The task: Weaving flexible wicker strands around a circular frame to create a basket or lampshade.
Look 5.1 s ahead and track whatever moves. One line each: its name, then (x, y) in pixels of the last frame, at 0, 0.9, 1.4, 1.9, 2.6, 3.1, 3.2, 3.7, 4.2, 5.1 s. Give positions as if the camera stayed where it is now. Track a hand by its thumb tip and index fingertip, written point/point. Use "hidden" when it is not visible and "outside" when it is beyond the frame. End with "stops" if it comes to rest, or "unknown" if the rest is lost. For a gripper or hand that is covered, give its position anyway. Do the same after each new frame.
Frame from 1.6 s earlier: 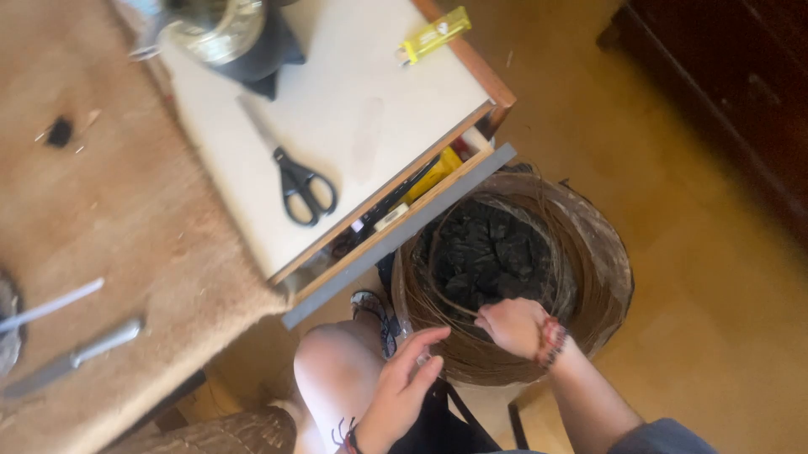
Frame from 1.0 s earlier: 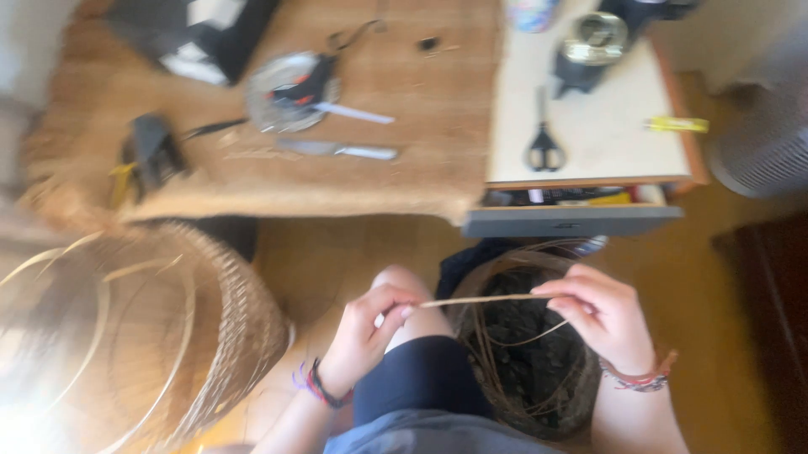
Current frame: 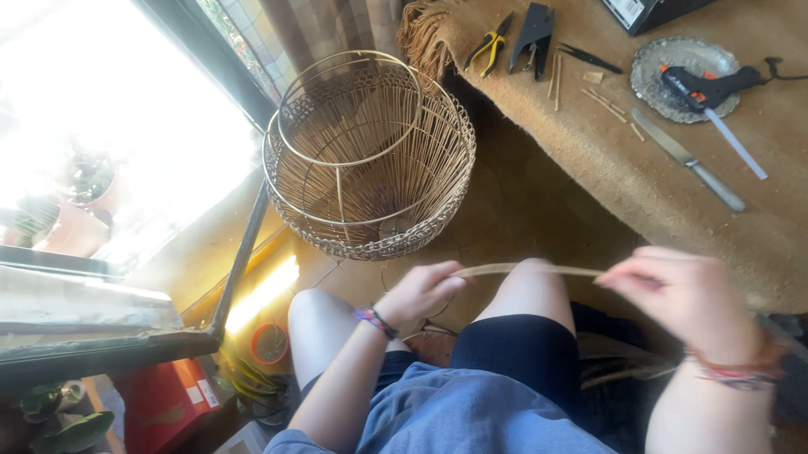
long tan wicker strand: (530, 267) (522, 267) (517, 290) (525, 314) (564, 314) (570, 313) (569, 322) (567, 328) (606, 338) (602, 326)
left hand: (464, 281)/(470, 285) (430, 278)/(424, 285) (454, 288)/(457, 283) (496, 319)/(501, 300) (475, 294)/(473, 297) (456, 284)/(447, 291) (485, 309)/(481, 300) (508, 321)/(513, 297) (427, 238)/(428, 248) (466, 239)/(467, 247)
right hand: (608, 283)/(603, 283) (619, 302)/(612, 303) (582, 306)/(588, 311) (560, 317)/(573, 331) (651, 330)/(658, 361) (685, 341)/(691, 377) (636, 334)/(640, 354) (601, 335)/(612, 352) (688, 396)/(689, 405) (640, 348)/(634, 341)

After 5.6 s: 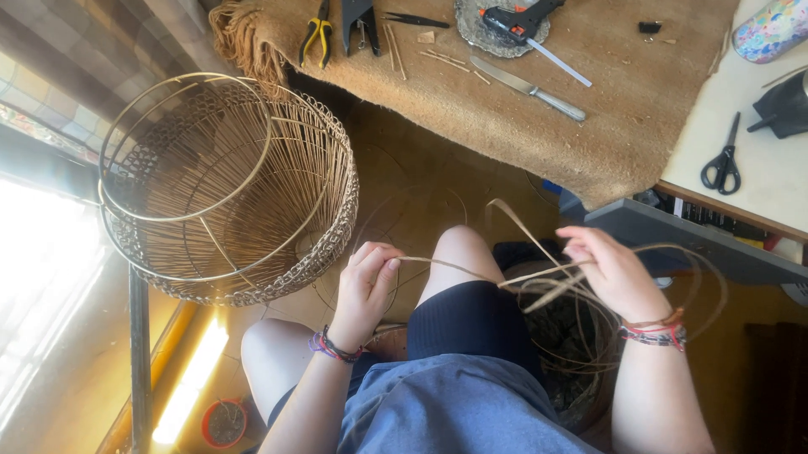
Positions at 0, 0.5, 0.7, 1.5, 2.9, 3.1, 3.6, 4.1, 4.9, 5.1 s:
long tan wicker strand: (537, 277) (532, 270) (530, 273) (534, 282) (517, 255) (527, 266) (525, 292) (506, 257) (468, 286) (466, 288)
left hand: (395, 258)/(405, 262) (366, 253)/(378, 256) (358, 250)/(373, 254) (405, 259)/(403, 227) (451, 255)/(459, 261) (494, 279)/(501, 275) (501, 279)/(529, 258) (454, 265)/(464, 261) (421, 268)/(427, 258) (416, 265)/(422, 257)
right hand: (571, 252)/(564, 234) (573, 267)/(579, 250) (564, 310)/(552, 311) (543, 301)/(546, 320) (581, 241)/(566, 243) (560, 247)/(558, 236) (543, 261)/(541, 256) (571, 243)/(559, 268) (503, 246)/(488, 234) (471, 272)/(459, 257)

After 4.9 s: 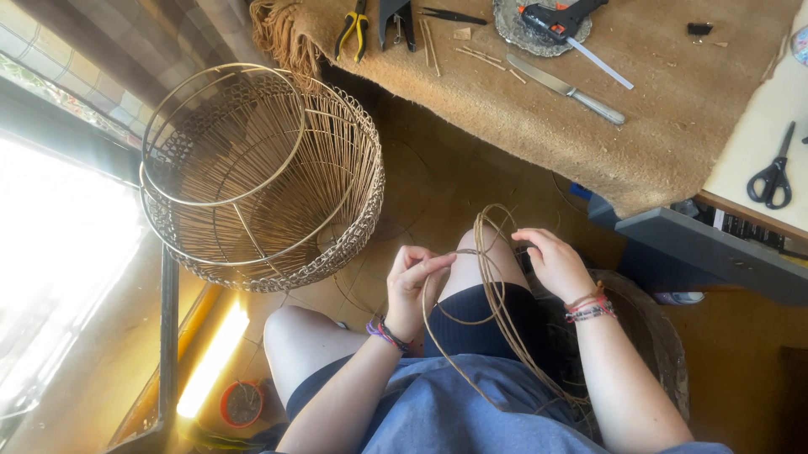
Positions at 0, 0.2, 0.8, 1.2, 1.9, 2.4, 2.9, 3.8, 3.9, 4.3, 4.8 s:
long tan wicker strand: (492, 288) (490, 289) (507, 282) (506, 283) (528, 276) (527, 259) (516, 270) (499, 254) (500, 253) (475, 249) (447, 241)
left hand: (447, 266)/(453, 257) (442, 263)/(448, 255) (441, 277)/(414, 225) (431, 270)/(437, 261) (512, 282)/(516, 245) (357, 207)/(360, 234) (428, 224)/(425, 243) (375, 244)/(370, 268) (364, 248)/(356, 269) (353, 251)/(353, 275) (393, 247)/(377, 265)
right hand: (530, 249)/(514, 236) (495, 274)/(483, 257) (492, 262)/(490, 262) (506, 248)/(497, 243) (551, 277)/(542, 268) (641, 252)/(634, 260) (566, 252)/(665, 202) (595, 229)/(597, 232) (609, 233)/(613, 238) (558, 231)/(555, 229) (496, 272)/(546, 196)

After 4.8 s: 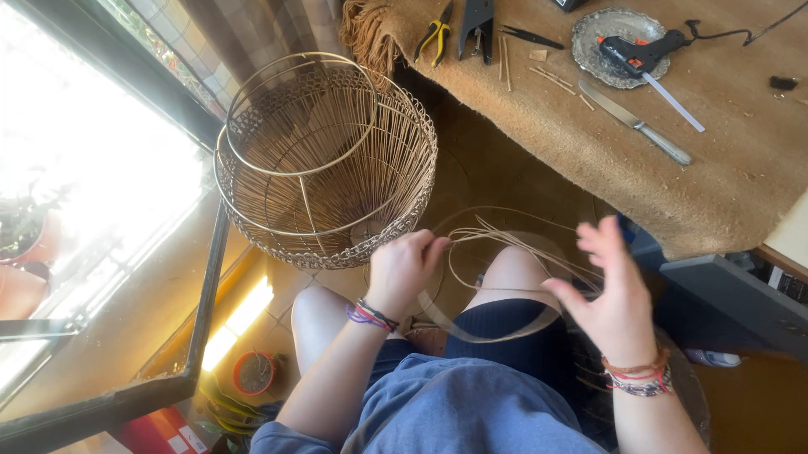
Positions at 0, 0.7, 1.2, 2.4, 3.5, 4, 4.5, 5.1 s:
long tan wicker strand: (499, 246) (493, 277) (483, 269) (496, 258) (443, 284) (468, 264) (484, 296) (488, 253)
left hand: (445, 242)/(426, 257) (474, 263)/(460, 278) (476, 269)/(468, 279) (415, 253)/(398, 275) (391, 301)/(364, 249) (410, 292)/(401, 250) (486, 321)/(483, 267) (388, 272)/(397, 265)
right hand: (546, 281)/(613, 214) (506, 290)/(525, 234) (499, 285)/(487, 268) (585, 269)/(574, 261) (512, 291)/(510, 282) (545, 284)/(548, 280) (496, 303)/(507, 298) (581, 275)/(584, 273)

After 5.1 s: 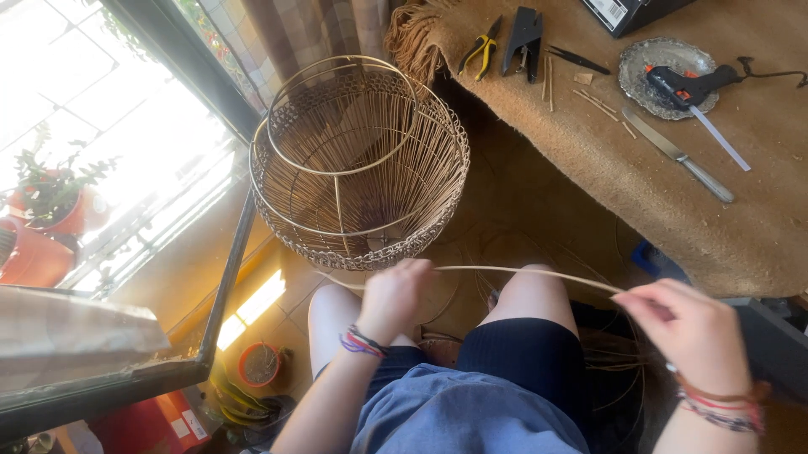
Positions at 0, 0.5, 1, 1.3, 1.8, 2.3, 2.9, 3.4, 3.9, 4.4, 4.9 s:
long tan wicker strand: (524, 270) (527, 259) (523, 298) (532, 281) (544, 277) (553, 262) (557, 263) (566, 258) (545, 277) (543, 272) (536, 272)
left hand: (418, 279)/(427, 272) (436, 276)/(435, 266) (467, 304)/(462, 264) (412, 282)/(427, 271) (404, 263)/(396, 267) (470, 266)/(466, 268) (537, 299)/(536, 290) (499, 276)/(497, 278) (509, 305)/(509, 305) (526, 312)/(525, 314) (523, 285)/(525, 280)
right hand: (622, 303)/(625, 302) (617, 301)/(626, 300) (589, 297)/(605, 307) (632, 286)/(657, 312) (663, 269)/(670, 306) (601, 260)/(614, 290) (563, 282)/(553, 280) (594, 284)/(592, 282) (558, 325)/(561, 308) (557, 310)/(555, 292) (553, 314)/(553, 300)

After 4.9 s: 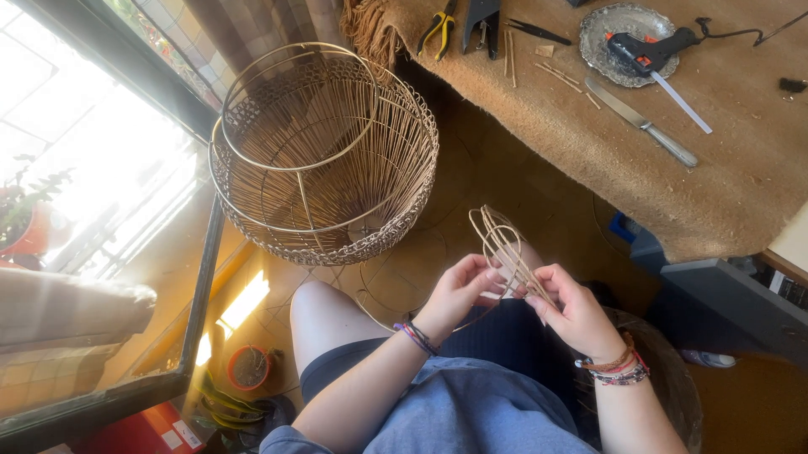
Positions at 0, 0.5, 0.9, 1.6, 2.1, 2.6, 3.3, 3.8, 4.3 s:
long tan wicker strand: (510, 256) (523, 247) (553, 197) (530, 252) (532, 256) (533, 255) (539, 270) (550, 262) (526, 250)
left hand: (497, 271)/(500, 265) (460, 244)/(484, 249) (417, 235)/(431, 241) (484, 236)/(477, 247) (494, 250)/(482, 220) (514, 266)/(502, 258) (452, 228)/(439, 238) (517, 247)/(505, 265) (461, 251)/(452, 265)
right hand: (528, 297)/(528, 283) (556, 264)/(547, 276) (612, 255)/(593, 262) (565, 284)/(553, 293) (571, 287)/(558, 304) (569, 286)/(560, 306) (579, 297)/(574, 318) (605, 296)/(597, 320) (561, 300)/(570, 323)

